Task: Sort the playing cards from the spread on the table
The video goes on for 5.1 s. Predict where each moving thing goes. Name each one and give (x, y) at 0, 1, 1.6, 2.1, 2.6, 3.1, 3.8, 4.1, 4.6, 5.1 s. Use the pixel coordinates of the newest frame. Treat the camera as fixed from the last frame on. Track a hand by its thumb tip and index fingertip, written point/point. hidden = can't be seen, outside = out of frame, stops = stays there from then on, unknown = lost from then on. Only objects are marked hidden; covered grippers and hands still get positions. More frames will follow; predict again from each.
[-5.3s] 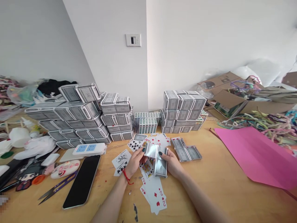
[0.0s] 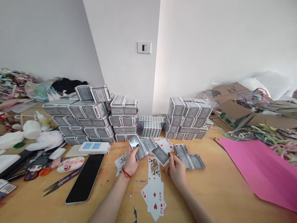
L-shaped piece of interlocked playing cards: (142, 147) (140, 143) (142, 144) (145, 147) (148, 149) (150, 151) (151, 152) (149, 155) (145, 159) (146, 158)
black-suit face playing card: (161, 155) (159, 156) (156, 158) (156, 159) (157, 159) (157, 160) (158, 160) (156, 163) (150, 170) (150, 170)
left hand: (138, 146)/(137, 140) (139, 149)/(139, 143) (141, 147)/(140, 143) (144, 150)/(143, 144) (143, 149)/(145, 144) (143, 149)/(146, 146) (145, 150)/(148, 147) (144, 151)/(145, 146) (136, 148)/(138, 152) (135, 147)/(137, 151)
right hand: (170, 156)/(167, 164) (165, 157)/(163, 156) (160, 159)/(158, 157) (160, 159)/(157, 158) (160, 159)/(158, 158) (159, 159)/(159, 159) (159, 160)/(158, 160) (157, 162)/(156, 161) (151, 170)/(150, 172) (151, 169)/(151, 172)

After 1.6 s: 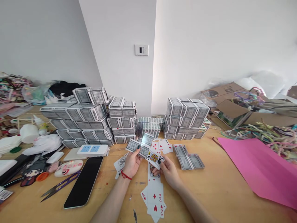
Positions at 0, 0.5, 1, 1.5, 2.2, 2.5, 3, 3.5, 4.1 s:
L-shaped piece of interlocked playing cards: (142, 145) (145, 148) (148, 150) (149, 152) (150, 154) (148, 156) (145, 160) stops
black-suit face playing card: (155, 159) (155, 160) (156, 160) (156, 161) (157, 161) (155, 164) (149, 171) stops
left hand: (140, 148)/(139, 144) (143, 151)/(142, 145) (143, 150)/(144, 145) (143, 150)/(145, 148) (144, 151)/(147, 148) (143, 152)/(144, 147) (135, 150)/(137, 153) (134, 148)/(136, 153) (136, 149)/(140, 148)
right hand: (159, 160)/(157, 158) (159, 160)/(157, 159) (159, 160)/(157, 159) (159, 160)/(158, 160) (158, 161)/(157, 161) (156, 163)/(155, 162) (151, 171)/(150, 173) (151, 170)/(150, 173) (151, 169)/(149, 169)

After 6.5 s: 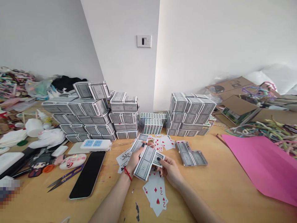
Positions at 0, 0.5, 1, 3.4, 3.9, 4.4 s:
left hand: (145, 147)/(148, 145) (151, 163)/(154, 151) (146, 154)/(146, 145) unknown
right hand: (159, 159)/(159, 164) (163, 157)/(161, 161) (166, 156)/(164, 158) (162, 158)/(164, 163) (161, 159)/(163, 166) (159, 160)/(160, 168)

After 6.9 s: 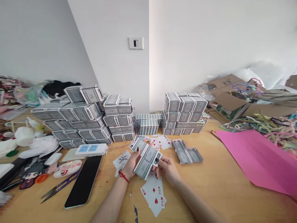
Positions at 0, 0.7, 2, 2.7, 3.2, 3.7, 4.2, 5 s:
L-shaped piece of interlocked playing cards: hidden (149, 146) (144, 155) (144, 157) (144, 157) (146, 151) (154, 145) (158, 173)
black-suit face playing card: (157, 159) (153, 156) (148, 165) (148, 166) (148, 166) (152, 160) hidden hidden
right hand: (157, 159)/(156, 166) (161, 162)/(157, 160) (151, 164)/(151, 168) (149, 167)/(147, 170) (149, 167)/(148, 171) (154, 158)/(154, 162) (163, 153)/(165, 152) (158, 156)/(157, 151)

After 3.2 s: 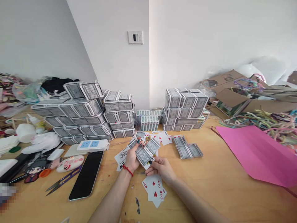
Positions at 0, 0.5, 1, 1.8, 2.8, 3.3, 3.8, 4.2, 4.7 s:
L-shaped piece of interlocked playing cards: (145, 152) (147, 147) (155, 141) (158, 167) (157, 166) (160, 166) (160, 164) (161, 164) (156, 166)
black-suit face playing card: (148, 161) (153, 155) hidden hidden hidden hidden hidden hidden hidden
left hand: (140, 143)/(140, 140) (143, 145)/(143, 138) (146, 151)/(150, 143) (154, 156)/(155, 151) (153, 154)/(156, 149) (156, 156)/(159, 151) (155, 154)/(158, 150) (157, 158)/(160, 154) (152, 156)/(153, 158)
right hand: (149, 161)/(149, 165) (155, 153)/(154, 157) (164, 148)/(165, 147) (159, 151)/(158, 146) (157, 155)/(161, 160) (157, 155)/(162, 160) (158, 153)/(159, 157) (160, 152)/(162, 157) (160, 154)/(162, 160)

